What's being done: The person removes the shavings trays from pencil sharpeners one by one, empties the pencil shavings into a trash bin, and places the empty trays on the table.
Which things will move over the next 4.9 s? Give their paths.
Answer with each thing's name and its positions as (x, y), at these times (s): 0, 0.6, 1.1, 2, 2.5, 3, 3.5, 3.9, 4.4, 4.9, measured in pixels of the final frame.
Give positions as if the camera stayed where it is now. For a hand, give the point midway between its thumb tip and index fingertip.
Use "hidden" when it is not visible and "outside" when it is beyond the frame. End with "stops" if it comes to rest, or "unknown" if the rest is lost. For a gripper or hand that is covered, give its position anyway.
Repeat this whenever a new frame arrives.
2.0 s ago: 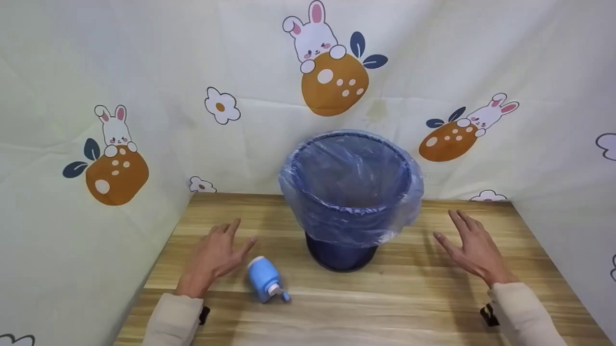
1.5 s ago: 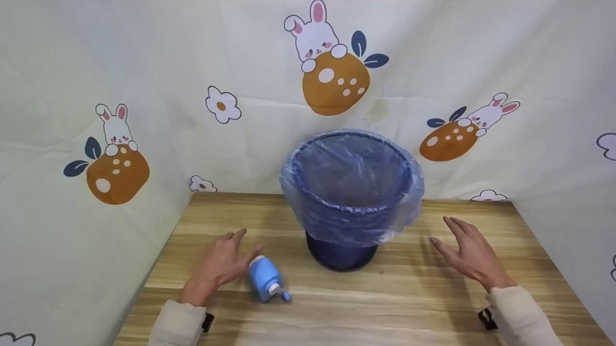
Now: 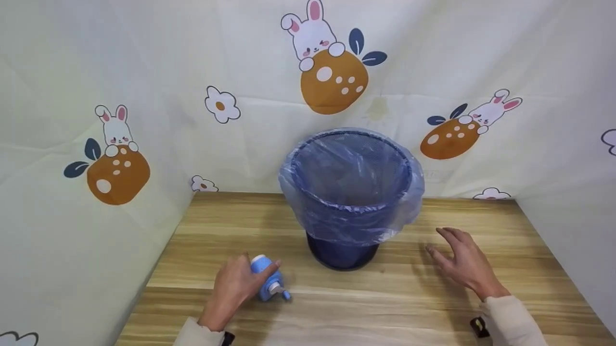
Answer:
blue pencil sharpener: (267, 277) (268, 275) (267, 272) (269, 270) (270, 270) (272, 268) (273, 268) (273, 268) (281, 270) (291, 271)
left hand: (263, 270) (262, 262) (262, 260) (273, 271) (269, 267) (268, 265) (270, 268) (271, 269) (279, 270) (290, 273)
right hand: (429, 242) (428, 246) (428, 249) (428, 247) (427, 246) (428, 245) (431, 242) (430, 243) (423, 248) (413, 252)

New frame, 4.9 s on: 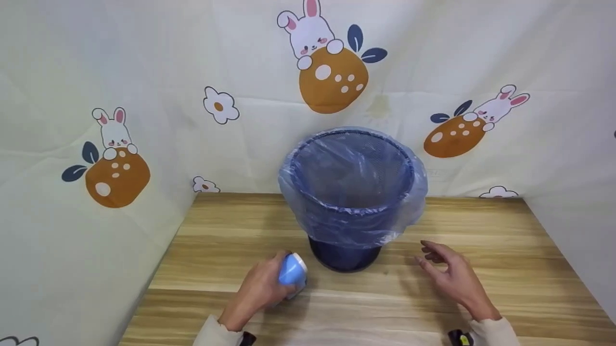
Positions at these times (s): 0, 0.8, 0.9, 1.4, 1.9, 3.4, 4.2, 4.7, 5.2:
blue pencil sharpener: (292, 273) (311, 277) (312, 275) (317, 273) (320, 272) (337, 271) (342, 274) (344, 276) (345, 279)
left hand: (290, 275) (312, 278) (313, 276) (319, 273) (322, 273) (340, 273) (345, 274) (348, 277) (349, 279)
right hand: (416, 253) (404, 262) (404, 262) (397, 262) (388, 269) (359, 279) (352, 282) stops

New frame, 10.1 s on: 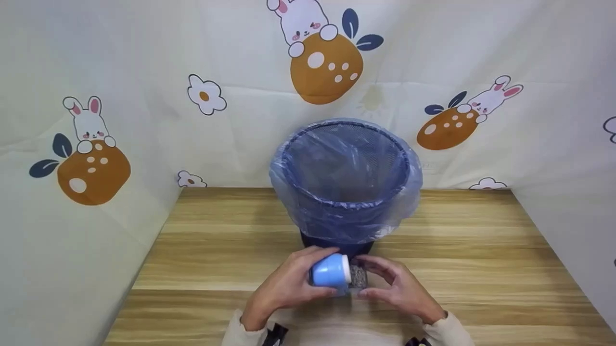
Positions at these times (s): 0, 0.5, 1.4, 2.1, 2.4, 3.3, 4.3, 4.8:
blue pencil sharpener: (329, 273) (328, 270) (320, 268) (318, 274) (317, 273) (312, 274) stops
clear plastic shavings tray: (356, 277) (357, 275) (358, 271) (365, 268) (367, 266) (369, 264) (372, 263) (373, 260)
left hand: (334, 273) (331, 272) (323, 269) (321, 277) (320, 276) (315, 277) (316, 270) (304, 252)
right hand: (355, 278) (358, 276) (364, 272) (371, 268) (372, 267) (375, 265) stops

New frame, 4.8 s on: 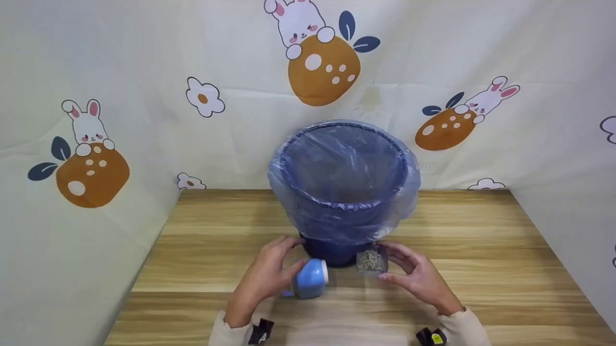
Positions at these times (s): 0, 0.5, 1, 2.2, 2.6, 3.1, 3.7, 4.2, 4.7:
clear plastic shavings tray: (372, 261) (377, 257) (380, 254) (390, 250) (398, 248) (420, 237) (440, 211) (428, 187) (403, 175)
left hand: (303, 254) (293, 238) (293, 219) (316, 209) stops
right hand: (377, 263) (382, 260) (385, 258) (396, 254) (404, 253) (426, 241) (447, 216) (435, 192) (410, 178)

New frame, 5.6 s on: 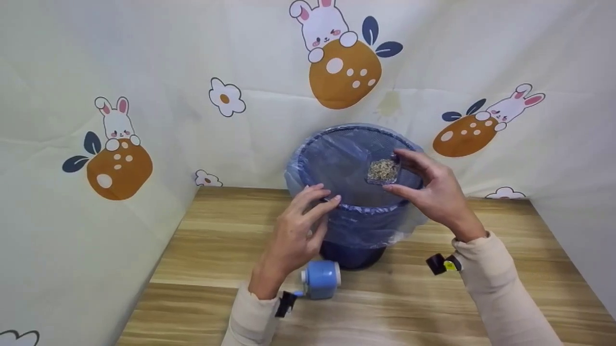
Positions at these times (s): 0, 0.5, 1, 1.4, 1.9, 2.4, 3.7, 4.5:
clear plastic shavings tray: (384, 170) (373, 171) (372, 170) (372, 169) stops
right hand: (387, 173) (375, 175) stops

